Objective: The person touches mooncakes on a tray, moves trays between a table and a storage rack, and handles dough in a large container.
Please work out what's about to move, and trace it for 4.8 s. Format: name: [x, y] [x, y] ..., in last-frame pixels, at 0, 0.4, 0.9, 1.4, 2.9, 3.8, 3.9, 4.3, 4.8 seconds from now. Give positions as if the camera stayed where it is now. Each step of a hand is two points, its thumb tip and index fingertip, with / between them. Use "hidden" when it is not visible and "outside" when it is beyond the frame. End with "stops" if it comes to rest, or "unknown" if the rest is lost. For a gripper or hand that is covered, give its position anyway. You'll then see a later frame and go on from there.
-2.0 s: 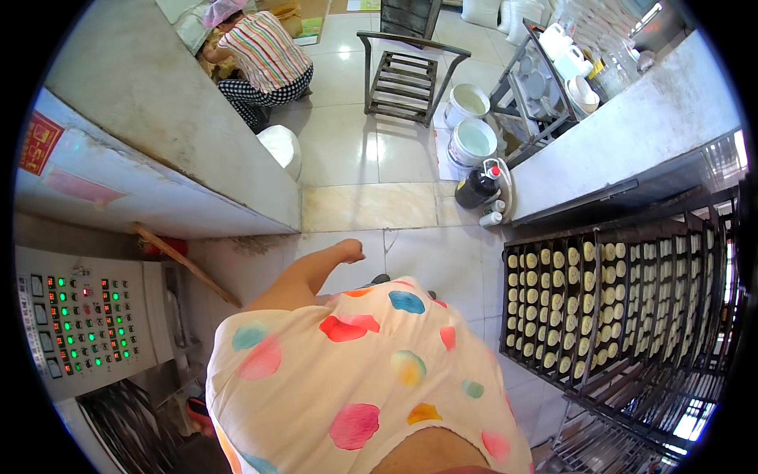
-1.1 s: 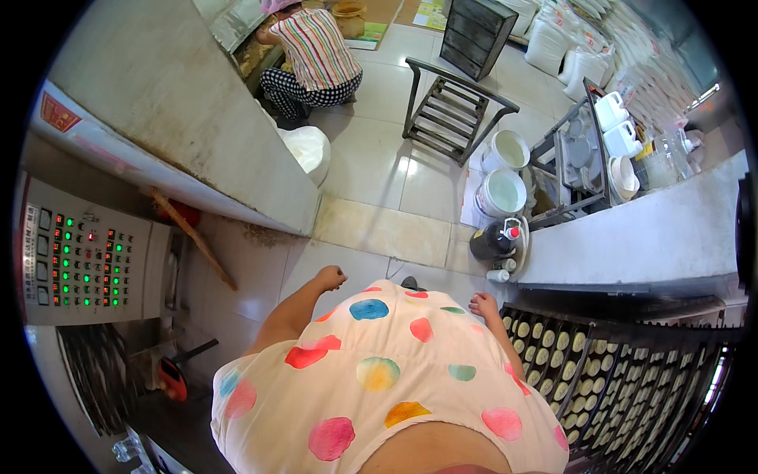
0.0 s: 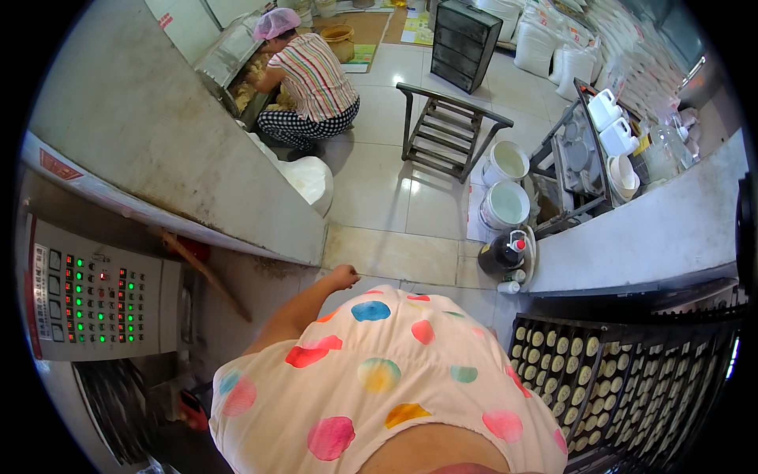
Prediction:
large metal container of dough: [251, 109] [251, 109] [251, 109] [251, 109] [251, 109] [292, 113] [292, 114] [300, 100] [337, 97]
left hand: [360, 277]/[355, 279] [342, 285]/[337, 290] [368, 276]/[362, 279] [389, 227]/[387, 226] [384, 88]/[387, 82] [324, 157]/[319, 159] [325, 157]/[320, 158] [329, 154]/[325, 156] [335, 154]/[333, 156]
right hand: [473, 330]/[472, 332] [474, 293]/[473, 293] [493, 297]/[491, 298] [484, 162]/[482, 156] [484, 102]/[487, 109] [304, 138]/[301, 138] [304, 138]/[302, 139] [321, 139]/[320, 139] [354, 150]/[350, 145]

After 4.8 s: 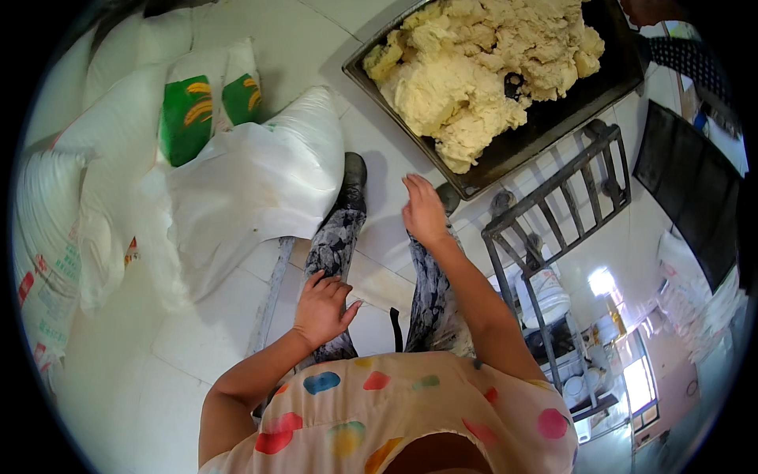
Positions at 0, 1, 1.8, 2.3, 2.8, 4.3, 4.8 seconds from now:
large metal container of dough: [497, 77] [533, 125] [592, 217] [566, 217] [463, 462] stops
left hand: [355, 304]/[349, 290] [344, 285]/[339, 276] [297, 337]/[289, 325] [332, 348]/[318, 337] [419, 335]/[411, 315] [439, 408]/[439, 405] [428, 430]/[428, 425]
right hand: [412, 204]/[414, 180] [445, 230]/[447, 222] [513, 311]/[514, 301] [503, 316]/[507, 308] [524, 426]/[530, 420] [374, 424]/[375, 418] [377, 434]/[379, 429]

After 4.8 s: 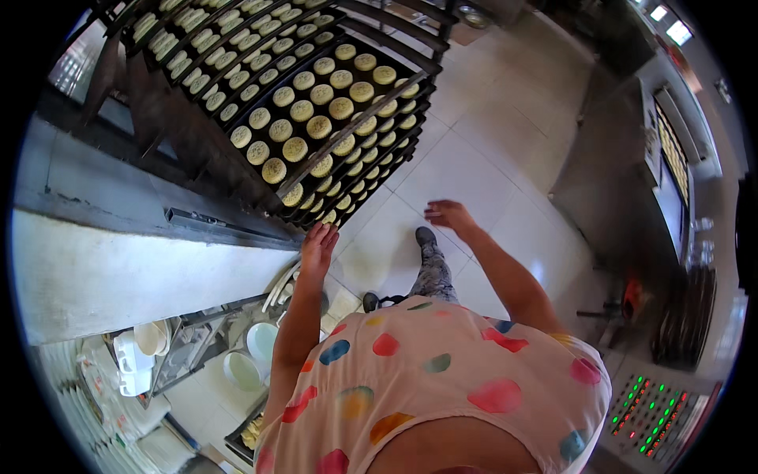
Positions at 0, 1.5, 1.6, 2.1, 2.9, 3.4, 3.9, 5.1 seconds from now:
black tray of mooncakes: [314, 115] [424, 199] [437, 207] [566, 218] [684, 238] [682, 213] [673, 196] [674, 182]
left hand: [324, 227]/[323, 222] [324, 280]/[334, 283] [332, 283]/[334, 286] [448, 216]/[449, 223] [656, 182]/[646, 188] [661, 167]/[651, 172] [656, 159]/[640, 160] [649, 150]/[636, 147]
right hand: [435, 205]/[430, 205] [508, 209]/[500, 200] [520, 218]/[511, 206] [595, 277]/[596, 273] [674, 296]/[673, 294] [679, 263]/[677, 262] [673, 240]/[671, 238] [678, 225]/[676, 222]

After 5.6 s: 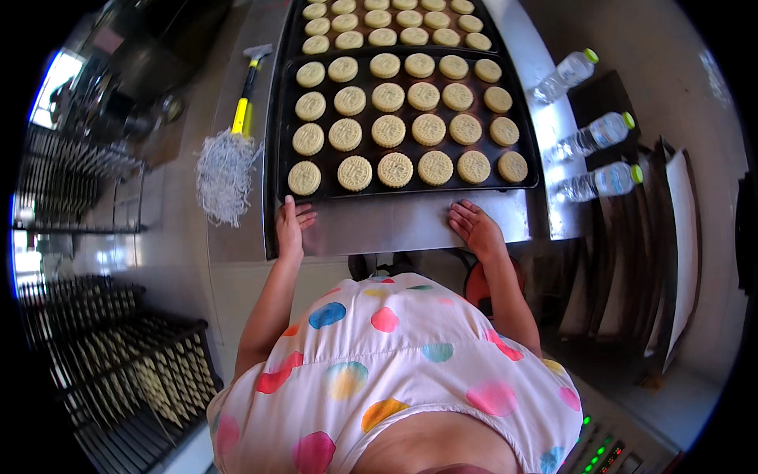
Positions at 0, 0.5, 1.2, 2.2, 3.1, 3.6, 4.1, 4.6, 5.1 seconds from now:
left hand: [289, 198]/[299, 202] [339, 277]/[328, 257] [301, 413]/[304, 413] [298, 434]/[304, 431] [273, 430]/[275, 427] [287, 427]/[293, 429] [280, 424]/[287, 422] [319, 435]/[328, 436] [303, 440]/[309, 437]
right hand: [472, 211]/[463, 202] [412, 242]/[399, 235] [323, 328]/[320, 324] [239, 362]/[244, 361] [283, 351]/[289, 351] [270, 351]/[276, 351] [261, 344]/[265, 342] [249, 368]/[253, 366] [260, 373]/[261, 370]

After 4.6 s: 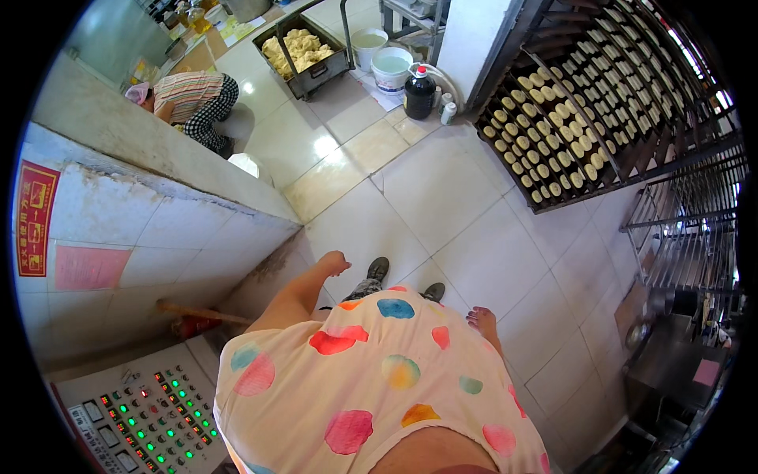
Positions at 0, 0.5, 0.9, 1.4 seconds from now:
left hand: [351, 266]/[341, 273] [365, 251]/[360, 252] [324, 240]/[317, 249] [349, 223]/[344, 233]
right hand: [477, 310]/[473, 310] [462, 304]/[462, 304] [454, 269]/[453, 271] [466, 245]/[467, 242]

